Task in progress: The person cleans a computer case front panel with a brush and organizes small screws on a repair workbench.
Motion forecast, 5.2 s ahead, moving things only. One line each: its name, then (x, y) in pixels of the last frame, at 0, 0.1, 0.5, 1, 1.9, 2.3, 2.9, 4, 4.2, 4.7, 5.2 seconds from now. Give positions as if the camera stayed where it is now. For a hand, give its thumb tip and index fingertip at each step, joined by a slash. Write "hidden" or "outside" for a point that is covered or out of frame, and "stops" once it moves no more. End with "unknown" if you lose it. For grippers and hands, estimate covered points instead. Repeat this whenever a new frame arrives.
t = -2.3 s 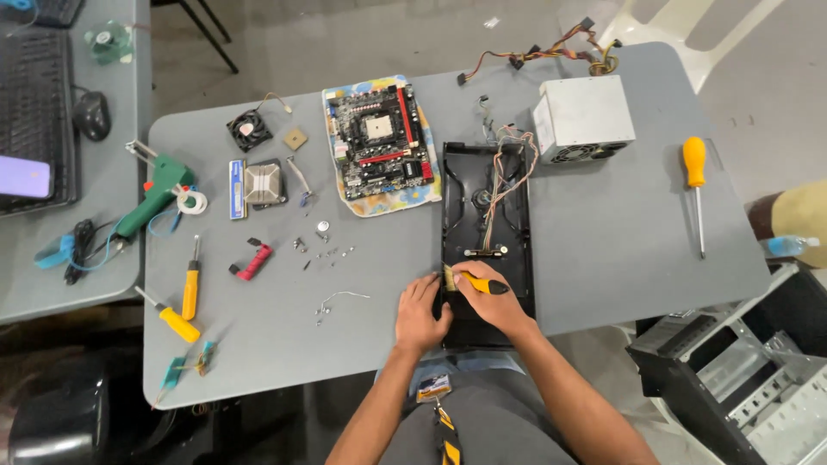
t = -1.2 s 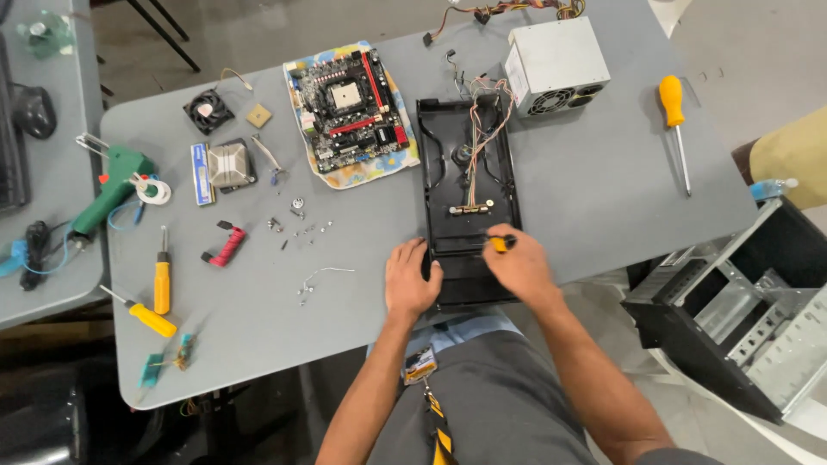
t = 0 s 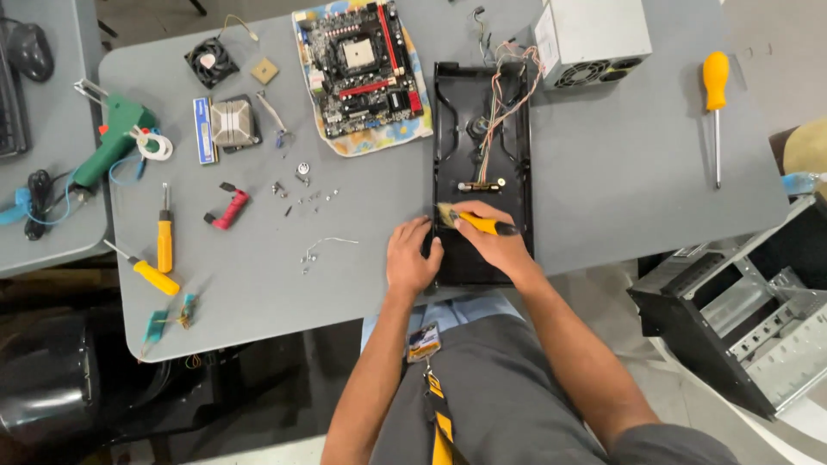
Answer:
yellow-handled paintbrush: (478, 222) (484, 203) (505, 202) (516, 250) (518, 222) (506, 245) (505, 244) (485, 253) (515, 210) (512, 235) (526, 244)
black case front panel with wires: (482, 173) (482, 174) (485, 176) (484, 174) (485, 173) (486, 174) (487, 176) (494, 180) (491, 177) (492, 182) (476, 192)
left hand: (437, 238)/(431, 224) (436, 239)/(430, 224) (436, 236)/(433, 227) (436, 233)/(432, 227) (434, 235)/(431, 228) (435, 234)/(432, 228) (436, 235)/(432, 229) (440, 234)/(435, 230) (440, 236)/(436, 230) (439, 234)/(434, 229) (398, 234)/(399, 221)
right hand: (455, 222)/(452, 208) (467, 203)/(465, 189) (485, 197)/(485, 192) (494, 269)/(487, 258) (510, 200)/(494, 217) (491, 252)/(498, 255) (490, 260)/(513, 265) (470, 262)/(479, 263) (495, 210)/(506, 211) (495, 233)/(492, 234) (538, 219)/(506, 234)

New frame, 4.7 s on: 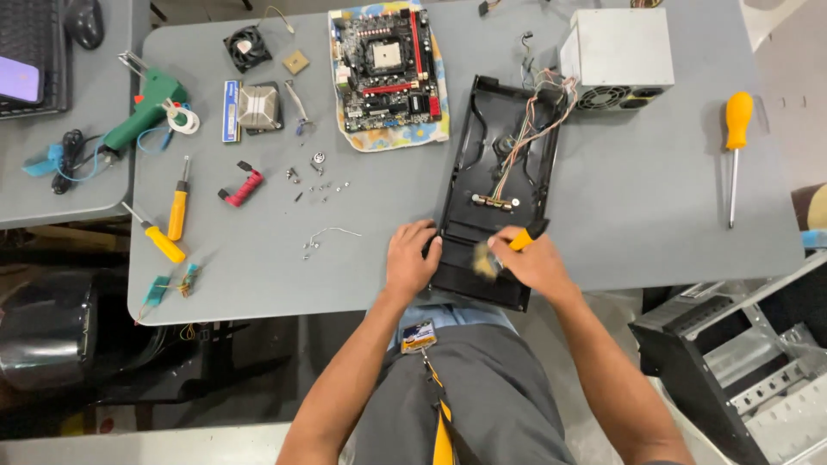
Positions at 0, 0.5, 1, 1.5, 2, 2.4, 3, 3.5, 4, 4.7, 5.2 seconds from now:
yellow-handled paintbrush: (512, 245) (525, 256) (547, 252) (591, 257) (565, 253) (519, 265) (541, 247) (470, 273) (497, 276) (497, 269) (532, 272)
black case front panel with wires: (499, 191) (482, 201) (487, 240) (499, 241) (497, 245) (502, 243) (503, 246) (510, 252) stops
left hand: (440, 236)/(436, 231) (401, 232)/(403, 219) (409, 227)/(422, 213) (421, 227)/(435, 213) (421, 223)/(436, 211) (425, 226)/(438, 212) (424, 229)/(439, 215) stops
right hand: (495, 241)/(493, 243) (540, 232)/(507, 244) (532, 249)/(528, 243) (580, 242)/(584, 236) (550, 251)/(557, 257) (497, 262)/(510, 269) (524, 235)/(558, 255) (455, 259)/(460, 273) (486, 286)/(497, 279) (477, 272)/(480, 271) (515, 272)/(516, 261)

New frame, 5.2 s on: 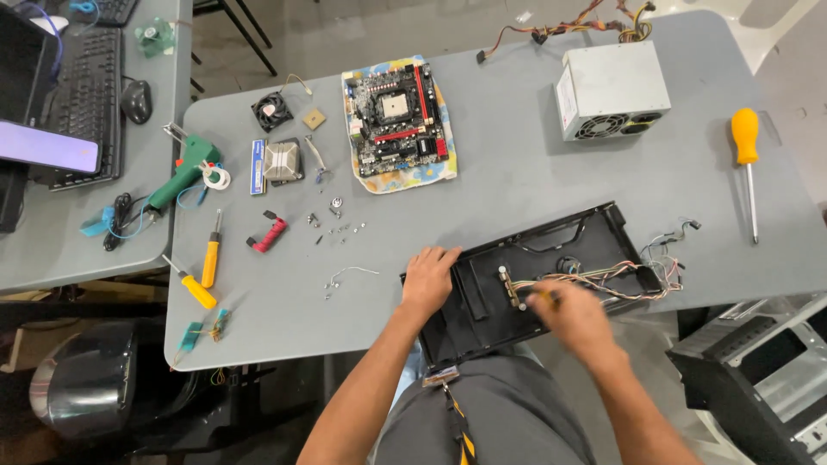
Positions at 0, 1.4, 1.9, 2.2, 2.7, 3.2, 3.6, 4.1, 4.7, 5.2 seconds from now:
yellow-handled paintbrush: (552, 301) (447, 343) (477, 319) (488, 305) (453, 321) (542, 322) (524, 322) (636, 353) (735, 272) (755, 387)
black case front panel with wires: (527, 283) (527, 287) (527, 283) (528, 285) (531, 282) (531, 282) (534, 289) (535, 289) (535, 280) (554, 234)
left hand: (443, 264)/(458, 253) (437, 267)/(457, 250) (446, 264)/(459, 252) (446, 266)/(462, 253) (449, 256)/(459, 249) (458, 257)/(463, 250) (460, 256)/(465, 253) (461, 254)/(461, 252) (443, 322)/(421, 305) (448, 250)/(436, 239)
right hand: (535, 302)/(535, 291) (437, 357)/(433, 352) (457, 331)/(483, 330) (474, 316)/(478, 309) (435, 340)/(436, 331) (524, 324)/(518, 314) (510, 325)/(512, 315) (613, 342)/(602, 330) (727, 274)/(747, 271) (747, 364)/(759, 389)

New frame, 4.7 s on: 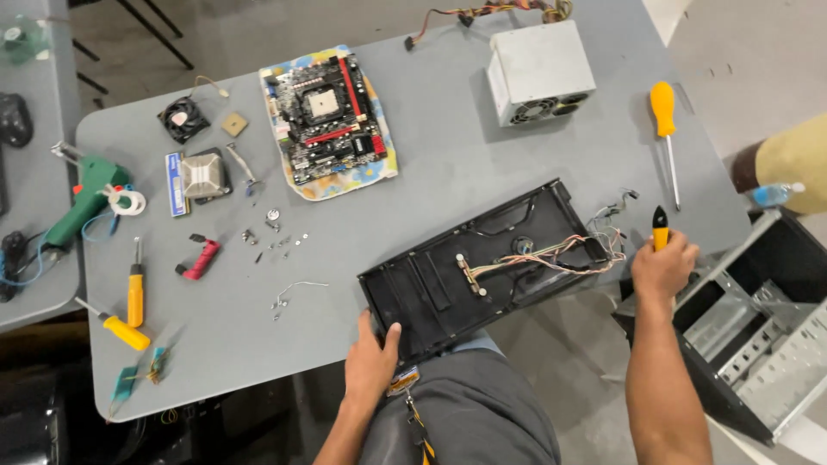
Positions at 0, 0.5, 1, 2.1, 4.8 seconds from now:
yellow-handled paintbrush: (660, 238) (684, 337) (665, 313) (665, 321) hidden
black case front panel with wires: (481, 271) (494, 224) (492, 216) (494, 208) (536, 60)
open metal computer case: (743, 329) (743, 329) (738, 331) (734, 308) hidden
left hand: (394, 327)/(371, 311) (392, 252)/(380, 240) (390, 236)/(379, 227) (394, 238)/(380, 223) (443, 123)/(421, 97)
right hand: (654, 240)/(670, 235) (676, 318)/(687, 338) (648, 306)/(668, 327) (650, 318)/(668, 338) unknown

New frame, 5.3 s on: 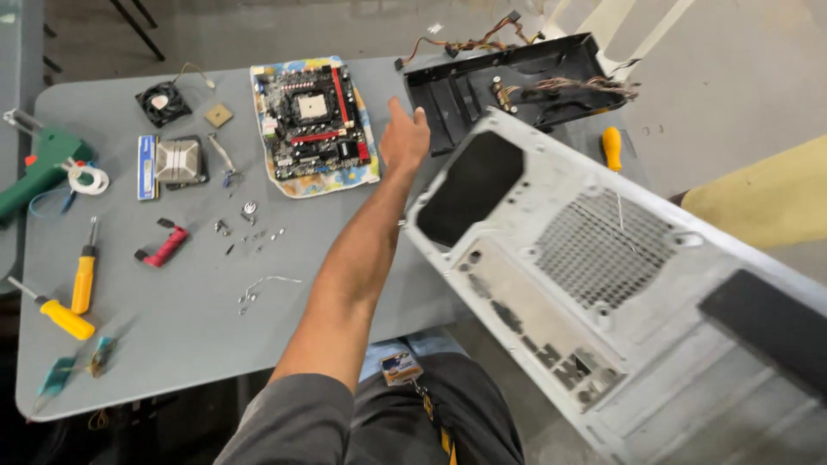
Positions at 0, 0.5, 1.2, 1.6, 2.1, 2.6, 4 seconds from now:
yellow-handled paintbrush: hidden hidden (601, 359) (657, 224) (392, 181) (397, 175) (396, 309)
open metal computer case: hidden (519, 296) (454, 250) (470, 256) (479, 255) (479, 257) (469, 252)
left hand: (419, 110)/(396, 100) (354, 178)/(343, 167) (331, 258)/(311, 201) (326, 183)/(300, 157) (320, 187)/(312, 160) (321, 186)/(313, 160) (329, 186)/(312, 166)

